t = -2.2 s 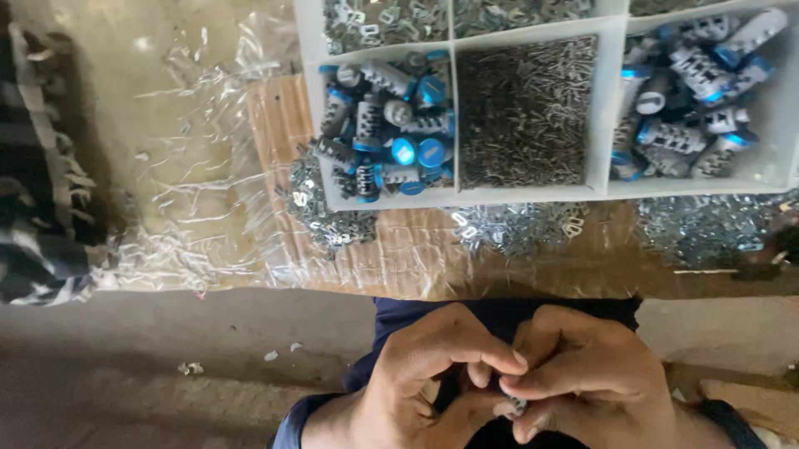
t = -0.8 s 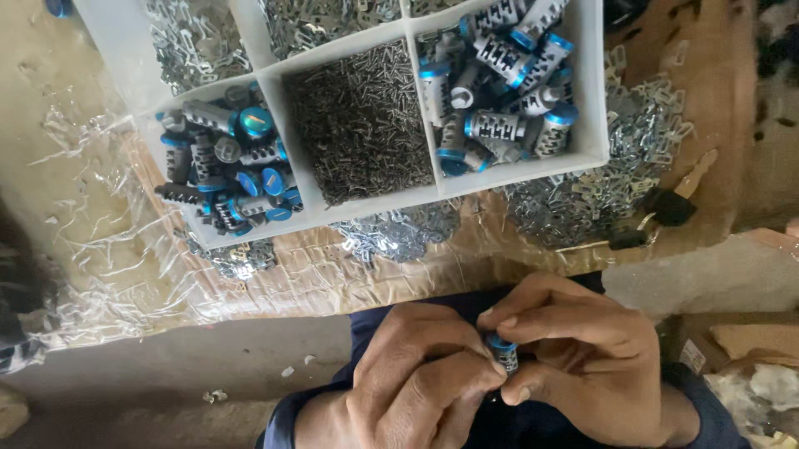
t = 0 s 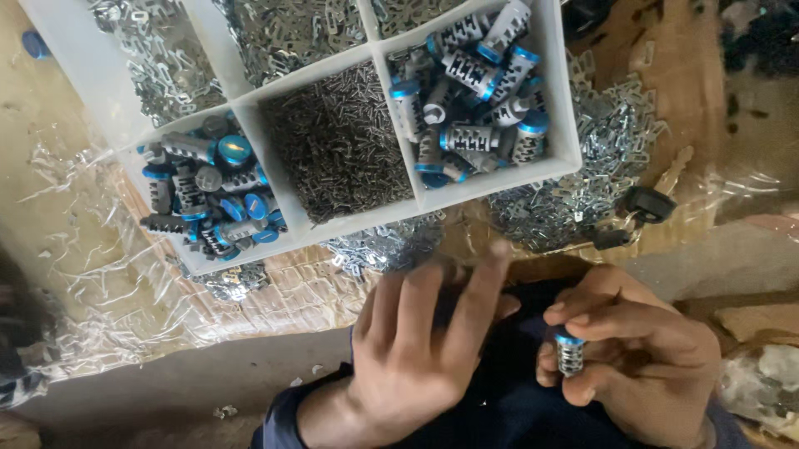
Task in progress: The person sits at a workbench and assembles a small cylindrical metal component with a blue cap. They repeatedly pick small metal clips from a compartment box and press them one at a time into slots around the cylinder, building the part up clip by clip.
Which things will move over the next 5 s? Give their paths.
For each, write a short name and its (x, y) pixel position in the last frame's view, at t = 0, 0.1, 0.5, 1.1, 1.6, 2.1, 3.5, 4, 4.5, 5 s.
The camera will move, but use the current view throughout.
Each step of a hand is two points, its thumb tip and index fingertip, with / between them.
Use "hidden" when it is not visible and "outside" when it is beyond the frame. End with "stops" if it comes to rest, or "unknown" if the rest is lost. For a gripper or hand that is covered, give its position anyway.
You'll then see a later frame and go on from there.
blue-capped slotted lock cylinder: (569, 354) (582, 359) (551, 361) (510, 366) (531, 368) (486, 366) (499, 365) (481, 355) (466, 368) (538, 380)
left hand: (503, 299)/(492, 262) (495, 281)/(483, 243) (467, 351)/(453, 345) (433, 328)/(432, 313) (447, 310)/(451, 299) (475, 391)/(455, 381) (356, 334)/(317, 295) (362, 340)/(349, 356) (447, 377)/(428, 386) (427, 301)/(411, 285)
right hand: (578, 376)/(574, 319) (593, 385)/(589, 325) (560, 395)/(557, 331) (518, 407)/(512, 341) (539, 391)/(538, 329) (502, 391)/(491, 339) (509, 393)/(498, 333) (495, 395)/(485, 332) (488, 383)/(474, 346) (530, 412)/(510, 344)

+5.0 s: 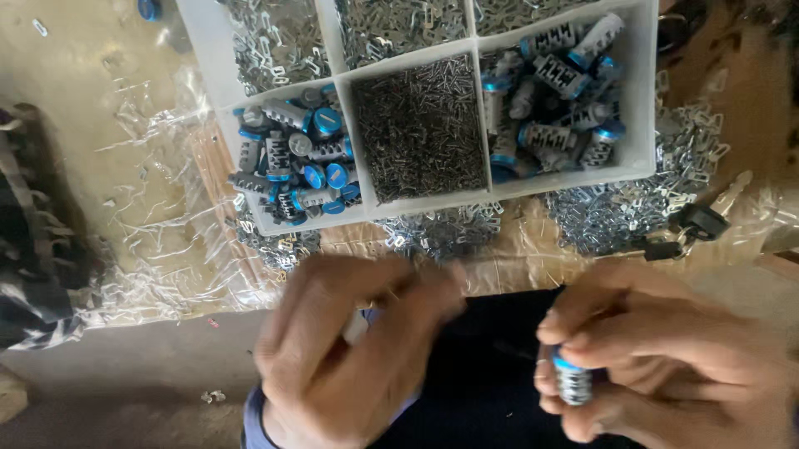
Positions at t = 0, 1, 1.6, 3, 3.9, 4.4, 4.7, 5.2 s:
blue-capped slotted lock cylinder: (573, 378) (479, 99) (489, 91) (487, 123) (755, 21) (581, 404) (545, 383) (509, 346)
left hand: (474, 289)/(462, 272) (419, 142)/(405, 116) (426, 146)/(427, 123) (433, 163)/(411, 141) (490, 285)/(492, 272) (463, 323)/(468, 309) (438, 354)/(417, 346) (388, 328)/(370, 327)
right hand: (560, 411)/(552, 339) (506, 132)/(485, 73) (503, 139)/(495, 53) (505, 159)/(501, 91) (610, 82)/outside (585, 423)/(596, 365) (550, 418)/(558, 355) (508, 378)/(511, 317)

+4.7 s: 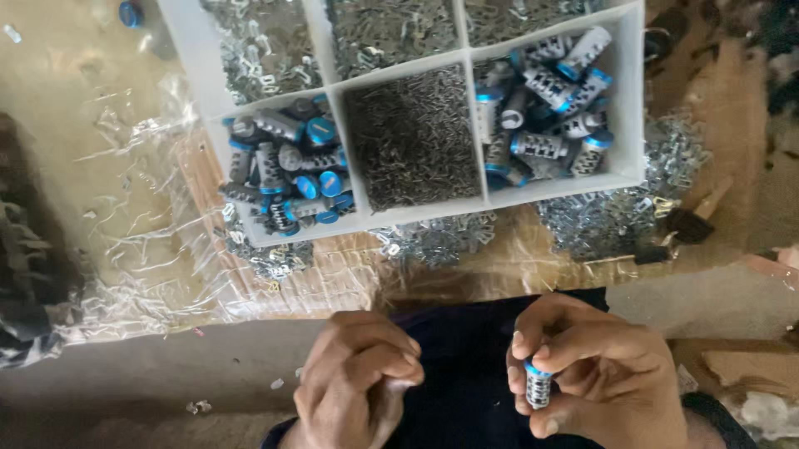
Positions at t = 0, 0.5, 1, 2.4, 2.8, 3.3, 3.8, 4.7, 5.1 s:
blue-capped slotted lock cylinder: (538, 384) (503, 349) (486, 359) (496, 401) hidden hidden hidden hidden hidden
blue-capped slotted lock cylinder: hidden hidden hidden hidden hidden (472, 103) (502, 125) (499, 166) (500, 119)
left hand: (433, 359)/(411, 352) (381, 335)/(364, 334) (470, 390)/(484, 384) (479, 422)/(462, 409) (413, 150)/(412, 140) (422, 148)/(405, 127) (455, 158)/(459, 115) (451, 178)/(420, 164) (443, 109)/(428, 85)
right hand: (544, 419)/(551, 356) (502, 381)/(504, 320) (501, 368)/(493, 334) (496, 390)/(500, 363) (552, 172)/(539, 122) (486, 126)/(475, 59) (508, 162)/(510, 89) (512, 207)/(518, 134) (506, 162)/(500, 89)

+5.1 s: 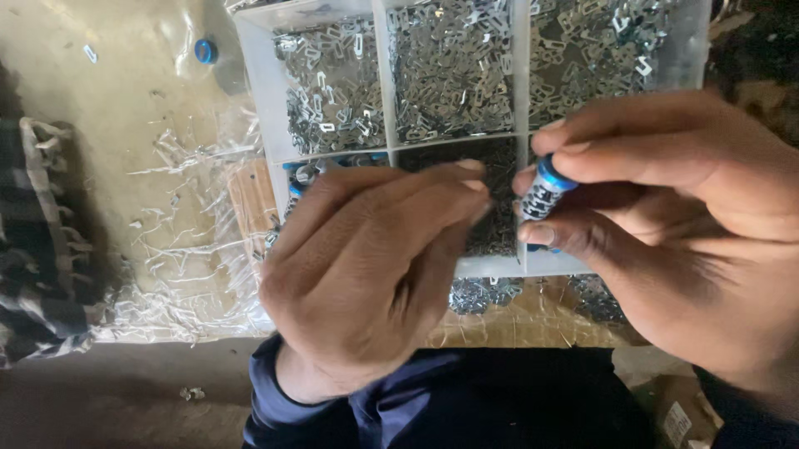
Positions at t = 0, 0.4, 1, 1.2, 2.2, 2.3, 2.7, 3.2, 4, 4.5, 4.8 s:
blue-capped slotted lock cylinder: (546, 191) (548, 188) (558, 187) (558, 192) (561, 177) (552, 185) (542, 204) (553, 175) (550, 164) (546, 146) (540, 148)
left hand: (495, 181)/(488, 167) (486, 206)/(483, 194) (485, 203)/(488, 183) (493, 208)/(490, 196) (499, 204)/(495, 181) (493, 219)/(480, 195) (502, 224)/(473, 202) (514, 206)/(505, 196) (497, 201)/(496, 172) (504, 193)/(501, 170) (498, 181)/(485, 179)
right hand: (545, 228)/(550, 167) (560, 216)/(572, 151) (566, 221)/(585, 150) (565, 226)/(581, 163) (562, 214)/(587, 143) (562, 220)/(579, 155) (559, 229)/(570, 183) (559, 215)/(575, 150) (546, 190)/(550, 125) (545, 174)/(549, 111) (545, 181)/(541, 124)

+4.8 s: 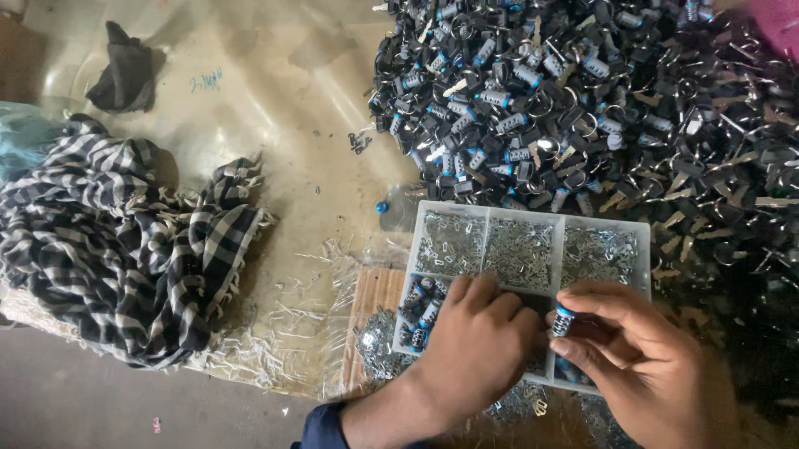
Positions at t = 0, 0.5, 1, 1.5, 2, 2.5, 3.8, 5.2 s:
blue-capped slotted lock cylinder: (562, 322) (562, 327) (556, 340) (549, 353) (552, 359) (576, 330) (563, 335) outside
left hand: (530, 337)/(521, 332) (544, 342)/(525, 334) (540, 350)/(534, 334) (536, 357)/(530, 341) (536, 368)/(528, 349) (526, 340)/(506, 336) (523, 338)/(508, 320) outside
right hand: (564, 347)/(564, 305) (561, 348)/(566, 305) (564, 363)/(565, 322) (555, 369)/(556, 339) (564, 376)/(561, 344) (573, 352)/(582, 306) (558, 347)/(574, 306) outside

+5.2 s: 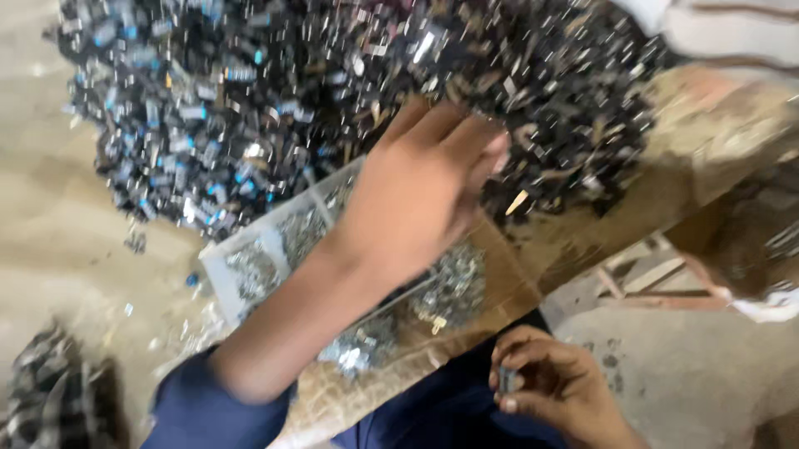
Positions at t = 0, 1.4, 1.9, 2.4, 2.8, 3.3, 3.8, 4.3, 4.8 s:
blue-capped slotted lock cylinder: (506, 380) (546, 417) (492, 445) outside outside outside (503, 445) outside (526, 432)
left hand: (484, 165)/(496, 144) (422, 417)/(418, 390) (362, 426)/(331, 401) (358, 432)/(318, 401) (385, 433)/(337, 399) outside (483, 447)/(467, 446) outside/(444, 448) (459, 364)/(427, 321)
right hand: (508, 404)/(508, 370) (559, 440)/(551, 389) outside/(490, 428) outside/(430, 448) outside/(456, 448) outside/(459, 445) outside/(498, 419) outside/(472, 433) outside/(528, 415)

